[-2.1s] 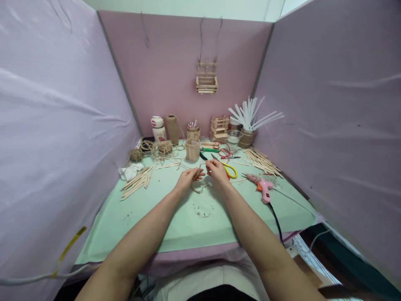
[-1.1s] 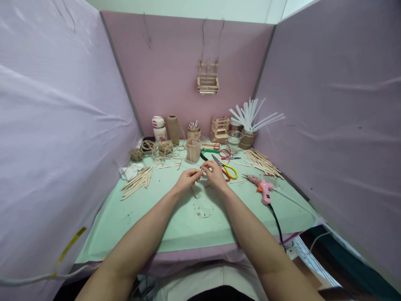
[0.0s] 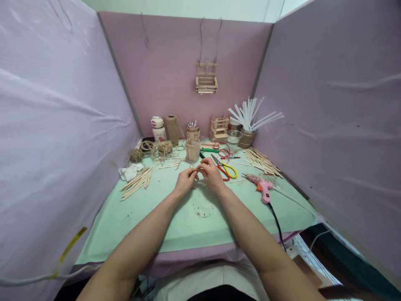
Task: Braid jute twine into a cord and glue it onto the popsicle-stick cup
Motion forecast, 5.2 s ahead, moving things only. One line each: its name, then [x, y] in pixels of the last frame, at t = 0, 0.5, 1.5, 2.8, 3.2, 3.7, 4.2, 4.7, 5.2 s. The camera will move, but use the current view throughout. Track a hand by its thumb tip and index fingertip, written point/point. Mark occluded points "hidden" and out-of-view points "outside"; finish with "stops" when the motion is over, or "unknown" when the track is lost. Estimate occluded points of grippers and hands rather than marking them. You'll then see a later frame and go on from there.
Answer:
braided jute twine cord: [198, 176] [198, 175] [199, 176] [195, 179] [194, 182] [193, 179] [193, 184] [194, 183] [198, 177]

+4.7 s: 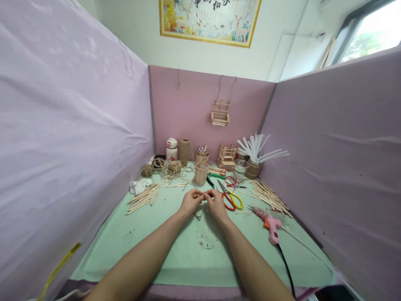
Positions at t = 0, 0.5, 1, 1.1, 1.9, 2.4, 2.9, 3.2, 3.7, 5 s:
braided jute twine cord: [200, 207] [205, 201] [209, 205] [207, 205] [200, 209] [205, 208] [205, 209] [199, 204] [201, 206] [202, 202]
left hand: [206, 197]/[204, 196] [207, 198]/[207, 204] [211, 200]/[211, 206] [210, 197]/[211, 202] [210, 196]/[209, 204] [211, 200]/[212, 205] [210, 197]/[212, 201] [200, 192]/[202, 197] [202, 195]/[204, 201] [205, 195]/[206, 202]
right hand: [205, 193]/[205, 196] [207, 192]/[208, 196] [213, 188]/[214, 193] [215, 186]/[215, 191] [207, 192]/[206, 195] [208, 190]/[210, 194] unknown

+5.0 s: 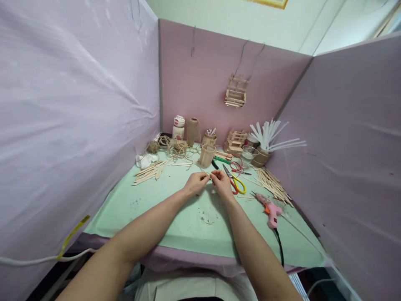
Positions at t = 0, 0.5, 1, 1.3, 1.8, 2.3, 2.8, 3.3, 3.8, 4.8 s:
braided jute twine cord: [206, 182] [204, 185] [202, 187] [202, 184] [207, 176] [208, 176] [204, 183] [206, 183] [214, 183] [204, 194]
left hand: [211, 176]/[210, 183] [210, 175]/[208, 178] [212, 176]/[211, 177] [208, 173]/[208, 173] [208, 174]/[209, 174] [208, 175]/[208, 176] [210, 174]/[209, 175] [210, 178]/[210, 181] [215, 180]/[215, 184] [214, 188]/[214, 193]
right hand: [210, 174]/[213, 173] [212, 173]/[215, 171] [211, 173]/[214, 172] [213, 173]/[213, 174] [211, 173]/[210, 174] [211, 175]/[210, 175] [210, 173]/[210, 175] [212, 173]/[211, 176] [220, 169]/[220, 174] [187, 112]/[187, 113]

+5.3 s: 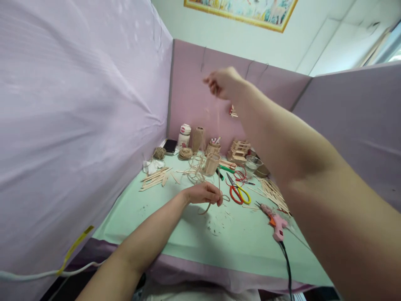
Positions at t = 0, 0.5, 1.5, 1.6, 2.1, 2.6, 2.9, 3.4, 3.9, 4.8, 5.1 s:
braided jute twine cord: [211, 203] [212, 211] [210, 194] [210, 193] [211, 190] [211, 194] [212, 192] [214, 194] [209, 191] stops
left hand: [219, 199]/[218, 203] [218, 209]/[220, 213] [215, 181]/[216, 183] [215, 181]/[216, 183] [213, 183]/[214, 187] [217, 188]/[217, 193] [217, 189]/[219, 193] [220, 189]/[221, 192] [212, 183]/[213, 189] [212, 186]/[216, 185] [212, 186]/[215, 186]

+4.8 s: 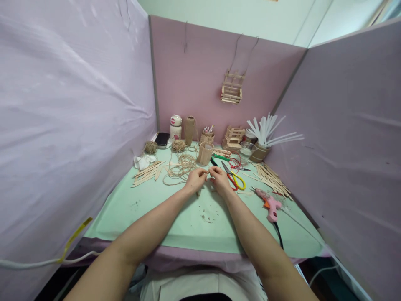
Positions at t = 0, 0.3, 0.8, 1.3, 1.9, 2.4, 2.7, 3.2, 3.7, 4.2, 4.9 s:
braided jute twine cord: [202, 183] [202, 183] [201, 182] [202, 181] [202, 182] [202, 184] [201, 182] [201, 183] [200, 184] [212, 181] [210, 178]
right hand: [209, 168]/[210, 171] [209, 169]/[209, 170] [208, 169]/[209, 169] [208, 169]/[209, 166] [208, 169]/[211, 167] [207, 170]/[209, 167] [208, 169]/[209, 170] [208, 171]/[207, 172] [206, 170]/[207, 172] [215, 166]/[216, 172] [217, 162]/[211, 170]

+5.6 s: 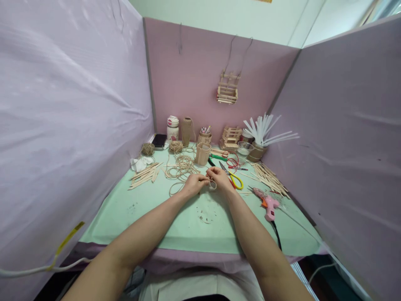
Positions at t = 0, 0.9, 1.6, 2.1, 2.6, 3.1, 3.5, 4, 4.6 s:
braided jute twine cord: [211, 183] [201, 186] [201, 183] [199, 185] [199, 186] [199, 186] [198, 184] [206, 184] [200, 187]
left hand: [209, 182]/[212, 182] [204, 174]/[207, 176] [204, 173]/[206, 179] [203, 171]/[203, 174] [204, 172]/[204, 173] [203, 171]/[203, 173] [203, 172]/[201, 171] [208, 178]/[205, 176] [206, 172]/[206, 176]
right hand: [207, 169]/[208, 173] [206, 171]/[204, 172] [206, 170]/[205, 173] [204, 171]/[204, 173] [205, 171]/[204, 172] [204, 171]/[203, 173] [203, 170]/[203, 173] [214, 165]/[214, 170] [213, 164]/[213, 167]

